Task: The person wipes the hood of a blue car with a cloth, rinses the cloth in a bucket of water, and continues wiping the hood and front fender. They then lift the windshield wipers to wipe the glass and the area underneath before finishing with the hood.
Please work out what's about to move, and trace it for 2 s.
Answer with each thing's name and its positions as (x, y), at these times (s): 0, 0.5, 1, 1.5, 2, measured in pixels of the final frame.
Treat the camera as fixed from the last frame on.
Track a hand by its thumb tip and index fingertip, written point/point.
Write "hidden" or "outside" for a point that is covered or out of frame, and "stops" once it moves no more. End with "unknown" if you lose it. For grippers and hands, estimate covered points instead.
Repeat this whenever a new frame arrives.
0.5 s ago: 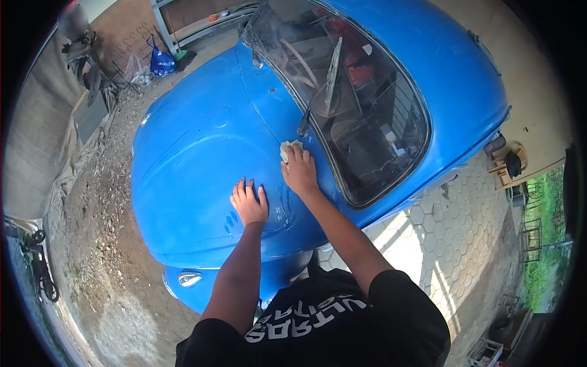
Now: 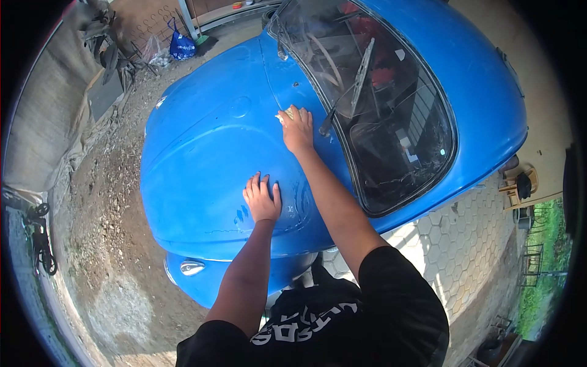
crumpled beige cloth: (287, 115) (314, 223) (324, 211) (272, 176) (261, 163)
left hand: (274, 185)/(266, 176) (273, 190)/(268, 179) (271, 227)/(262, 213) (213, 217)/(200, 210) (213, 217)/(200, 210)
right hand: (284, 122)/(281, 111) (308, 233)/(308, 227) (317, 221)/(318, 211) (263, 190)/(263, 178) (260, 173)/(257, 162)

